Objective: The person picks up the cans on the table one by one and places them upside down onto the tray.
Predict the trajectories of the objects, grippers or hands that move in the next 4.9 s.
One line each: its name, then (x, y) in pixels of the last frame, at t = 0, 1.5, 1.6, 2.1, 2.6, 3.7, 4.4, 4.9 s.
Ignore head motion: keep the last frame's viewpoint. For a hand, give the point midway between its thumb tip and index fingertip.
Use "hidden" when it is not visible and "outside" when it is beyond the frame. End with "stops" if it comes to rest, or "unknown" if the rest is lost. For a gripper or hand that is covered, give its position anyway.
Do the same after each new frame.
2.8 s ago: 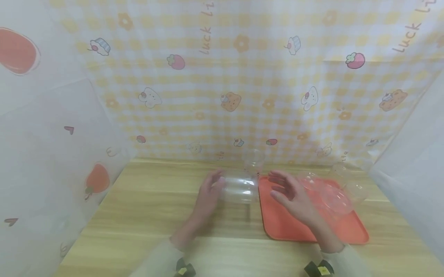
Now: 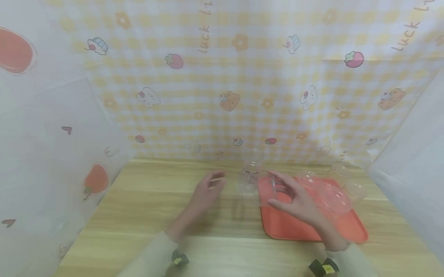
short clear plastic can: (258, 189) (276, 192) (276, 192) (279, 192) (279, 193) (279, 189) (278, 187) (277, 185)
left hand: (222, 177) (226, 173) (228, 171) (238, 160) (251, 153) (264, 154) (262, 156) (260, 158)
right hand: (267, 187) (277, 188) (277, 188) (276, 188) (274, 188) (275, 184) (273, 180) (271, 179)

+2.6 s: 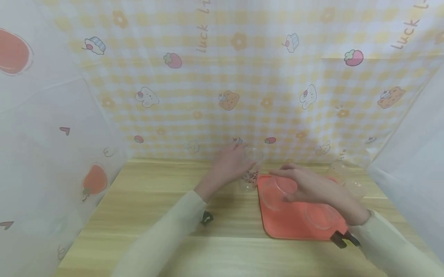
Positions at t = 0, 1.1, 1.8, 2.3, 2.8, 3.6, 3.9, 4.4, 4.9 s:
short clear plastic can: (279, 192) (278, 189) (277, 186) (277, 185) stops
tall clear can with floral label: (250, 172) (250, 172) (250, 172) (250, 172) (250, 172) (250, 171) (247, 170) (239, 168) (235, 167)
left hand: (251, 153) (263, 153) (261, 156) (260, 158) (259, 159) (259, 159) (251, 156) (243, 146) (236, 145)
right hand: (274, 187) (275, 184) (272, 180) (271, 179) (269, 178) (268, 176) (272, 175) (278, 175) (286, 169)

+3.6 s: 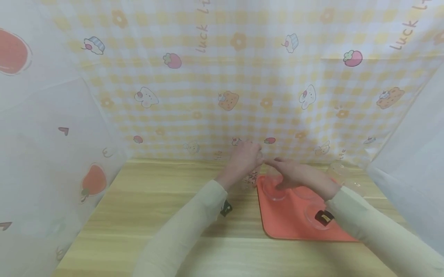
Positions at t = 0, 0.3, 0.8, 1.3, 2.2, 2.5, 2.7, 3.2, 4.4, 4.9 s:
tall clear can with floral label: (250, 172) (247, 170) (239, 168) (234, 167) (230, 166) (229, 166) (229, 165) (229, 165) (231, 163) (231, 162)
left hand: (259, 159) (251, 156) (243, 147) (236, 145) (220, 147) (215, 149) (211, 149) (208, 151) (204, 152) (204, 152)
right hand: (268, 176) (271, 175) (277, 175) (286, 170) (294, 165) (295, 164) (296, 162) (291, 161) (282, 159) (273, 158)

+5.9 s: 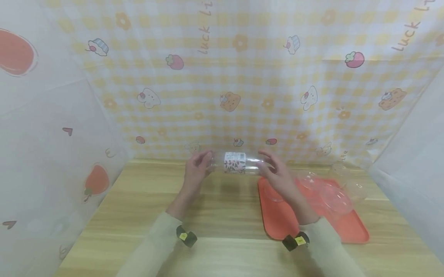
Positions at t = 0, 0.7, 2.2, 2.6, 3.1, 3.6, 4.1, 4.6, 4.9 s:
tall clear can with floral label: (238, 162) (241, 162) (263, 163) (270, 166) (277, 168) (282, 169) (290, 172) (297, 174) (300, 177)
left hand: (209, 153) (206, 153) (196, 166) (197, 171) (197, 174) (198, 176) stops
right hand: (256, 157) (261, 156) (286, 156) (294, 159) (300, 162) (305, 161) (314, 163) (318, 166) (320, 166)

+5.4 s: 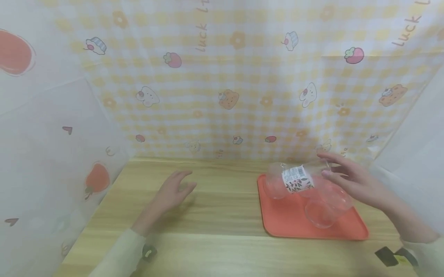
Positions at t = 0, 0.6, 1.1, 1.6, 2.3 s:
tall clear can with floral label: (299, 178) (299, 188) (296, 197) (294, 201) (293, 202)
left hand: (191, 179) (188, 180) (186, 183) (185, 184) (183, 186)
right hand: (318, 166) (313, 173) (304, 181) (297, 187) (288, 187)

